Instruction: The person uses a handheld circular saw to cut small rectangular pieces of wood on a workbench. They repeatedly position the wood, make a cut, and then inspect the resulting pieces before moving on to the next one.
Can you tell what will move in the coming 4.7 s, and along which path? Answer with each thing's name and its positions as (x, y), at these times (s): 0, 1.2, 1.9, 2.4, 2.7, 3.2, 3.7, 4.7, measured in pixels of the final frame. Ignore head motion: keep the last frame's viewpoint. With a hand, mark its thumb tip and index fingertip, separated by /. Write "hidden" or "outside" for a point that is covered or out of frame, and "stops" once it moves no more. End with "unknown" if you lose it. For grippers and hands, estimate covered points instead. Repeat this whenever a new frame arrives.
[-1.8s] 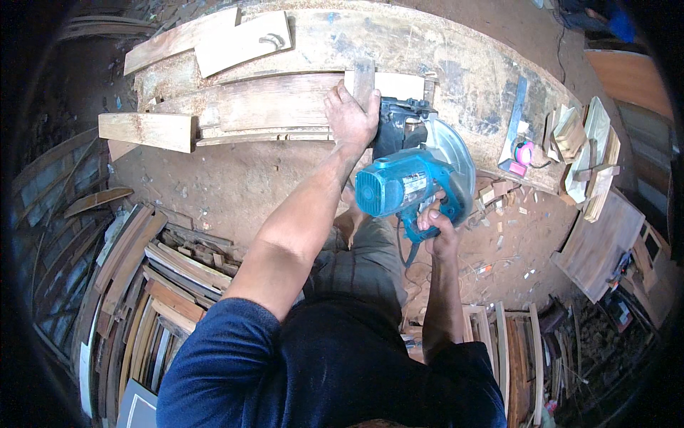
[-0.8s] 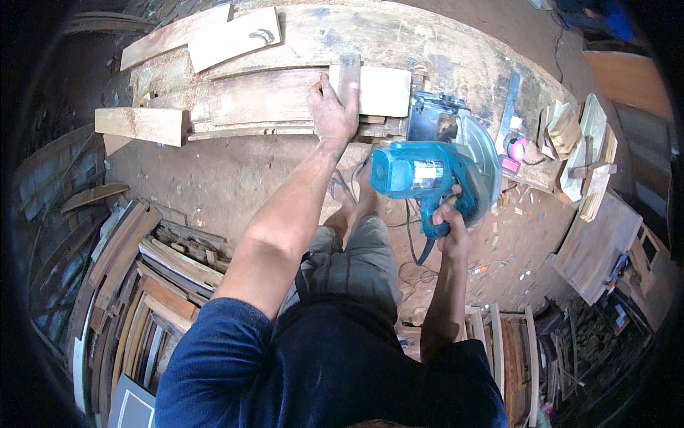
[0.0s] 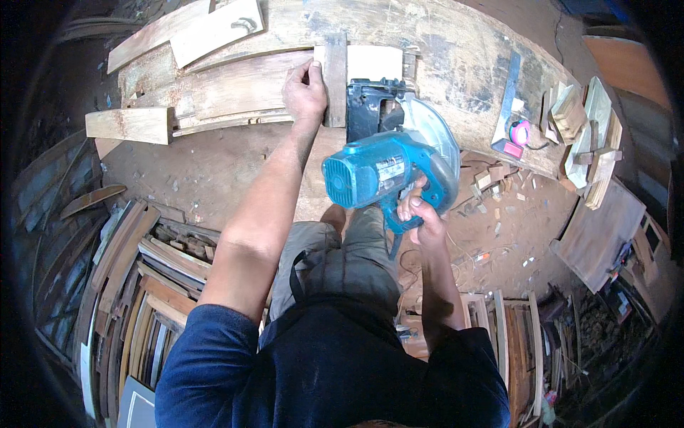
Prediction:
teal circular saw: (393, 163) (395, 150) (497, 76) stops
pale rectangular wood block with gray stain: (360, 63) (362, 57) (361, 74) (358, 76) (382, 81) (366, 94) (262, 91) (352, 78)
left hand: (316, 64)/(313, 63) (316, 65)/(314, 64) (318, 68)/(314, 69) (348, 81)/(309, 65) (350, 80)/(318, 66) (357, 124)/(345, 99) (242, 96)/(231, 97) (311, 71)/(305, 65)
right hand: (415, 200)/(418, 182) (415, 187)/(418, 170) (483, 102)/(498, 86) (381, 88)/(403, 72) (404, 87)/(411, 77) (353, 151)/(361, 133) (356, 129)/(365, 114) (387, 81)/(390, 77)

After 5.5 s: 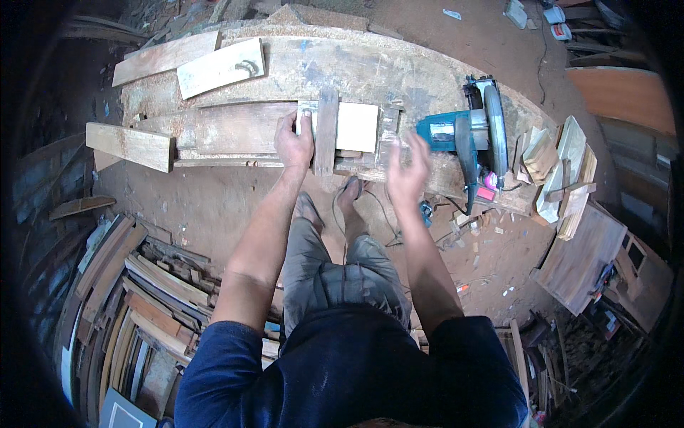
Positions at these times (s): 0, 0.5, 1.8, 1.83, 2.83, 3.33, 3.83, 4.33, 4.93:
teal circular saw: (467, 131) (475, 138) (373, 207) (373, 206) (374, 192) (377, 184) (376, 180) (376, 175) (377, 164)
pale rectangular wood block with gray stain: (342, 126) (344, 125) (348, 114) (349, 114) (349, 109) (349, 108) (370, 140) (371, 137) (371, 130)
left hand: (307, 114)/(300, 113) (310, 110)/(305, 114) (309, 110)/(304, 113) (309, 110)/(303, 112) (307, 95)/(302, 108) stops
right hand: (397, 144)/(409, 132) (472, 147)/(484, 139) (389, 241)/(395, 233) (389, 240)/(395, 232) (390, 226)/(398, 219) (391, 222)/(397, 214) (392, 218)/(397, 210) (394, 213)/(399, 204) (397, 203)/(400, 193)

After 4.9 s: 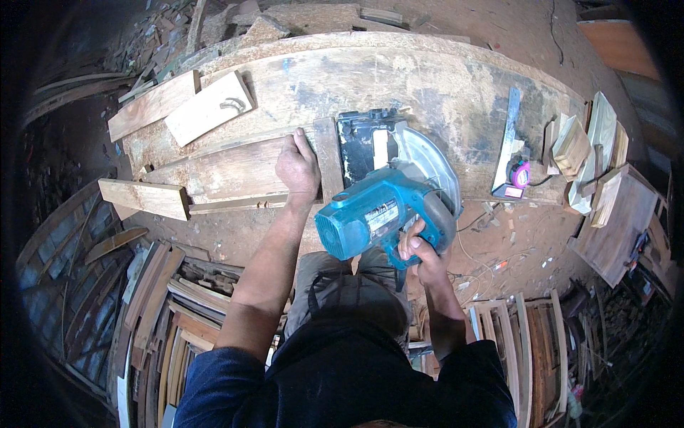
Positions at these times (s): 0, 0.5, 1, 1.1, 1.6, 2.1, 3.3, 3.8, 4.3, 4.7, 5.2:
teal circular saw: (387, 199) (386, 192) (386, 186) (385, 184) (385, 178) (386, 165) (473, 124) stops
pale rectangular wood block with gray stain: (379, 148) (380, 142) (379, 140) (378, 139) (378, 139) (376, 139) (243, 175) (246, 184) (311, 163) (376, 171) (386, 154)
left hand: (300, 130)/(304, 147) (300, 131)/(304, 149) (299, 132)/(304, 151) (299, 133)/(304, 151) (299, 133)/(303, 150) (297, 136)/(302, 149) (207, 169)/(216, 176) (224, 131)/(229, 146) (242, 124)/(277, 127) (325, 184)/(337, 176) (319, 150)/(327, 150)

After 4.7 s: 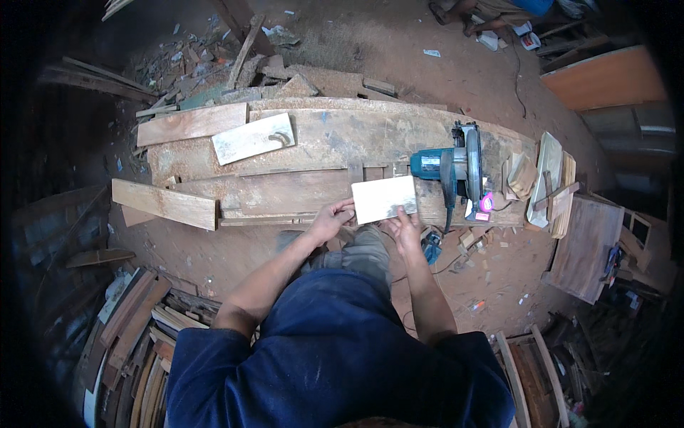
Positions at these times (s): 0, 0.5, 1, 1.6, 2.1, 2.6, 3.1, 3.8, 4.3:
pale rectangular wood block with gray stain: (384, 199) (388, 190) (384, 185) (382, 186) (380, 183) stops
left hand: (349, 206)/(355, 202) (342, 183)/(344, 185) (358, 182)/(351, 180) (366, 183)/(344, 182) (364, 181)/(338, 176) (364, 181)/(334, 175) (365, 180)/(335, 171) (339, 169)/(343, 172) (343, 175)/(342, 173)
right hand: (399, 208)/(401, 201) (401, 200)/(405, 195) (399, 189)/(399, 186) (392, 189)/(395, 181) (385, 185)/(387, 177) (382, 184)/(384, 178) (388, 172)/(384, 173) stops

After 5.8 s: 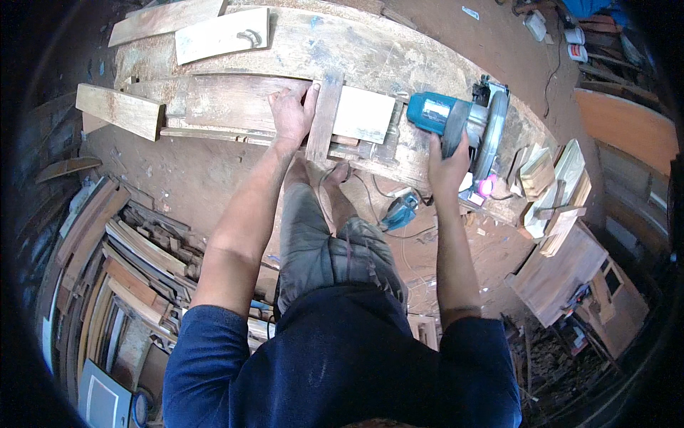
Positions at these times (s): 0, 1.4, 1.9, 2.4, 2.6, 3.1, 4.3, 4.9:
teal circular saw: (462, 120) (364, 196) (368, 181) (369, 172) (370, 171) (373, 161) (382, 107) (485, 127)
pale rectangular wood block with gray stain: (354, 111) (356, 100) (357, 95) (357, 92) (373, 125) (376, 118) hidden (344, 114)
left hand: (316, 89)/(311, 93) (314, 79)/(310, 86) (314, 81)/(311, 90) (314, 84)/(312, 91) (314, 85)/(311, 94) (315, 87)/(312, 97) (293, 104)/(293, 101) (308, 103)/(308, 105)
right hand: (433, 138)/(460, 126) (377, 234)/(382, 223) (383, 221)/(386, 211) (385, 215)/(390, 204) (385, 213)/(390, 203) (394, 204)/(395, 193) (402, 138)/(402, 121) (460, 137)/(477, 127)

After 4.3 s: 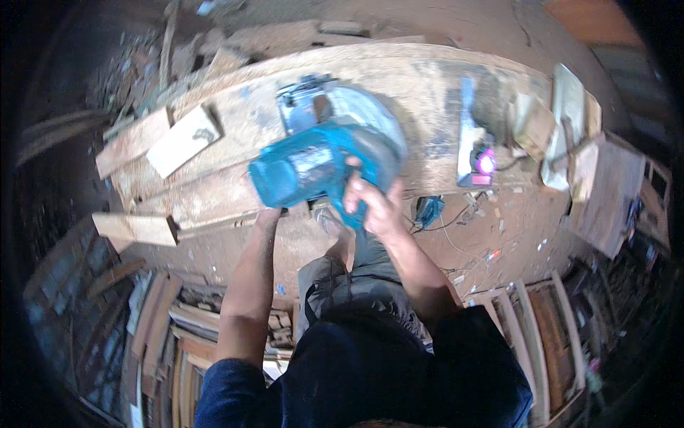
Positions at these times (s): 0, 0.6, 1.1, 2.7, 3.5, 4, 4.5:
teal circular saw: (331, 155) (459, 112) (455, 121) stops
pale rectangular wood block with gray stain: hidden (322, 157) (320, 152) (333, 167) (269, 155) (264, 155) (350, 199)
left hand: (278, 163)/(278, 159) (287, 161)/(290, 159) (266, 165)/(269, 167) (293, 161)/(301, 159) (215, 136)/(270, 130) (177, 131)/(246, 116) (306, 94)/(363, 129)
right hand: (357, 180)/(355, 160) (433, 138)/(448, 119) (360, 172)/(368, 144) (344, 169)/(370, 149) (270, 247)/(287, 217) (308, 206)/(307, 175) (384, 314)/(404, 278)

